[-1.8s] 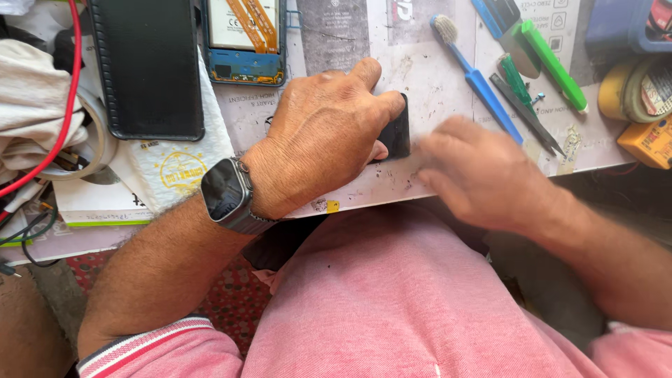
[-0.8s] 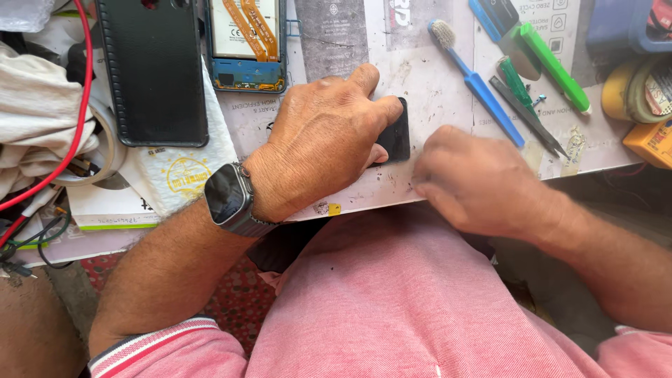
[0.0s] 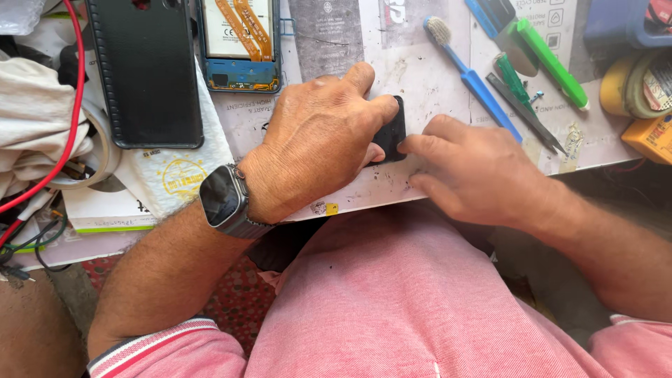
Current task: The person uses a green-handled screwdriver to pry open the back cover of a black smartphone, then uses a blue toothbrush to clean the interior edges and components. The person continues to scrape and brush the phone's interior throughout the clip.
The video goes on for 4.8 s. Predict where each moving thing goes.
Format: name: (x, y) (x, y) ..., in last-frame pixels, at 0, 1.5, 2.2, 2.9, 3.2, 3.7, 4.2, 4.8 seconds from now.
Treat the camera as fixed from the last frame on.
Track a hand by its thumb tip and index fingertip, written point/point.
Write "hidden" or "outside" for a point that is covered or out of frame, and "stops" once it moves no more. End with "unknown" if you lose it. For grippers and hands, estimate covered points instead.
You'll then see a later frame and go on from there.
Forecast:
black phone back cover: (384, 133) (388, 136) (392, 125) (390, 126) (387, 121) (381, 86) stops
left hand: (380, 157)/(380, 119) (382, 160)/(386, 115) (383, 158)/(376, 100) (384, 156)/(399, 128) (379, 158)/(399, 134) (379, 142)/(400, 135) (383, 152)/(396, 119) (374, 149)/(395, 123)
right hand: (417, 188)/(413, 159) (412, 171)/(413, 131) (408, 187)/(418, 151) (436, 128)/(430, 114) (437, 160)/(427, 139) (426, 163)/(424, 146) (429, 178)/(406, 158) (440, 187)/(415, 167)

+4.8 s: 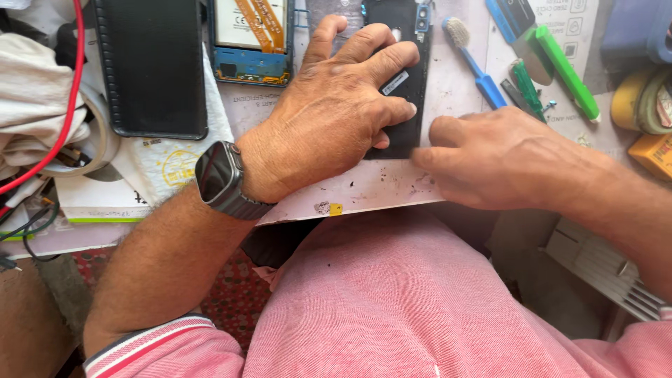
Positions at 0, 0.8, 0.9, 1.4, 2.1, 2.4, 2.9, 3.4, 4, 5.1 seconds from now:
black phone back cover: (393, 82) (406, 63) (414, 65) (412, 58) (409, 58) (411, 57) (393, 52) (393, 56) (389, 52) (376, 98)
left hand: (382, 146)/(404, 119) (387, 110)/(379, 58) (383, 110)/(390, 66) (383, 109)/(390, 81) (381, 110)/(387, 76) (382, 110)/(382, 80) (376, 111)/(380, 90) (384, 111)/(371, 99) (384, 111)/(383, 86) (388, 103)/(385, 68)
right hand: (447, 185)/(421, 164) (408, 165)/(398, 148) (404, 165)/(390, 150) (398, 163)/(380, 146) (400, 165)/(380, 146) (401, 169)/(388, 151) (405, 167)/(407, 137) (397, 147)/(394, 123) (388, 149)/(401, 110) (403, 137)/(400, 116)

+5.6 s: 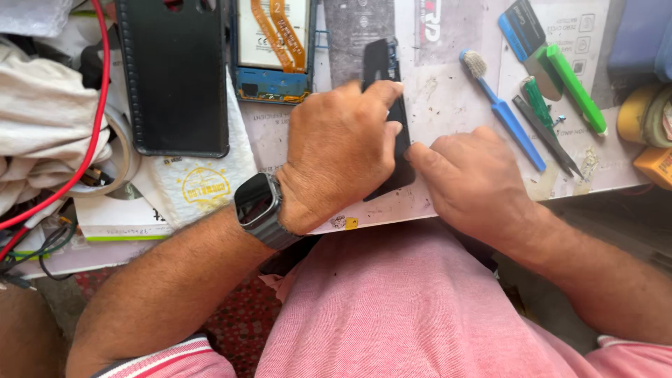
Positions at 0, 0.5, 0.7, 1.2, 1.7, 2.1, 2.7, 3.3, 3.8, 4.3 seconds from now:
right hand: (415, 155)/(410, 151) (413, 158)/(410, 154) (414, 152)/(409, 147) (409, 155)/(405, 152) (407, 173)/(400, 168) (413, 179)/(406, 175) (411, 157)/(404, 155) (411, 176)/(416, 176) (409, 185)/(405, 185) (414, 189)/(409, 188)

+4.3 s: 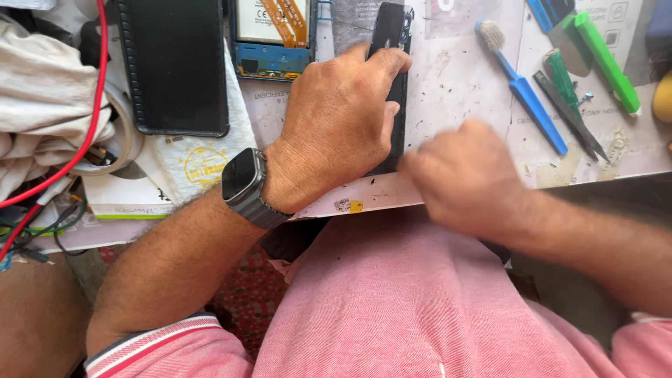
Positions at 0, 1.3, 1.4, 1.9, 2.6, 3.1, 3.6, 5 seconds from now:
left hand: (394, 107)/(403, 63) (394, 109)/(404, 66) (394, 108)/(401, 66) (390, 109)/(395, 66) (394, 111)/(397, 67) (392, 111)/(391, 70) (391, 111)/(390, 71) (392, 115)/(390, 77)
right hand: (420, 167)/(415, 167) (417, 173)/(411, 157) (417, 154)/(408, 136) (414, 133)/(408, 118) (413, 111)/(410, 85) (417, 109)/(414, 91) (415, 111)/(412, 88) (425, 92)/(425, 76)

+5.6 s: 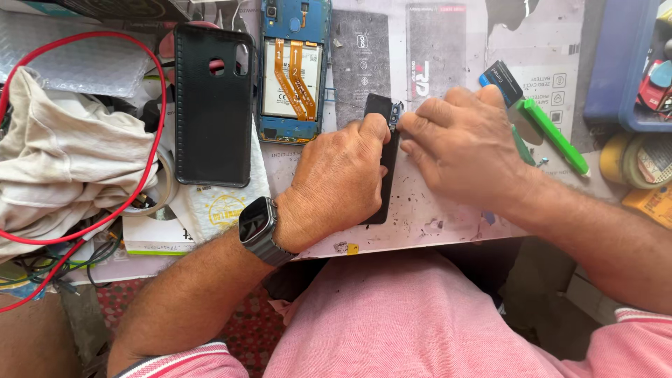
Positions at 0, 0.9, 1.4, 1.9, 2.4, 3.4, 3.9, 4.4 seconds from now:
left hand: (382, 171)/(379, 135) (379, 172)/(380, 126) (377, 168)/(380, 125) (367, 166)/(375, 124) (366, 165)/(375, 123) (367, 162)/(376, 125) (372, 160)/(378, 122) (377, 162)/(384, 121)
right hand: (407, 152)/(406, 131) (410, 156)/(405, 133) (399, 179)/(392, 154) (391, 185)/(385, 167) (403, 199)/(406, 194) (391, 200)/(388, 186) (393, 229)/(398, 221) (405, 261)/(396, 222)

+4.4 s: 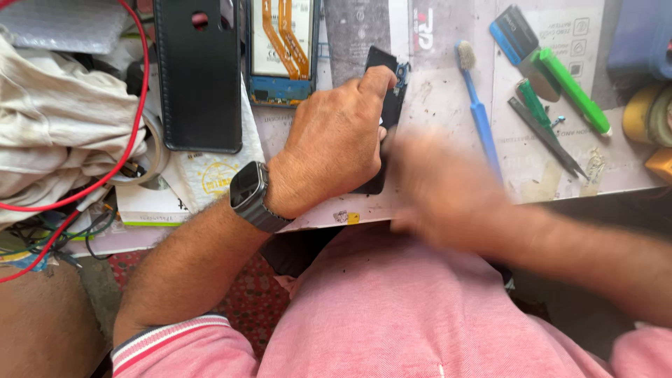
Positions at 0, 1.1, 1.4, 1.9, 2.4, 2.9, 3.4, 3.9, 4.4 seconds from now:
right hand: (406, 230)/(396, 190) (399, 154)/(395, 139) (402, 166)/(405, 158) (400, 163)/(394, 146) (402, 166)/(394, 147) (404, 170)/(402, 156) (414, 188)/(420, 166) (397, 255)/(392, 210) (403, 225)/(398, 213)

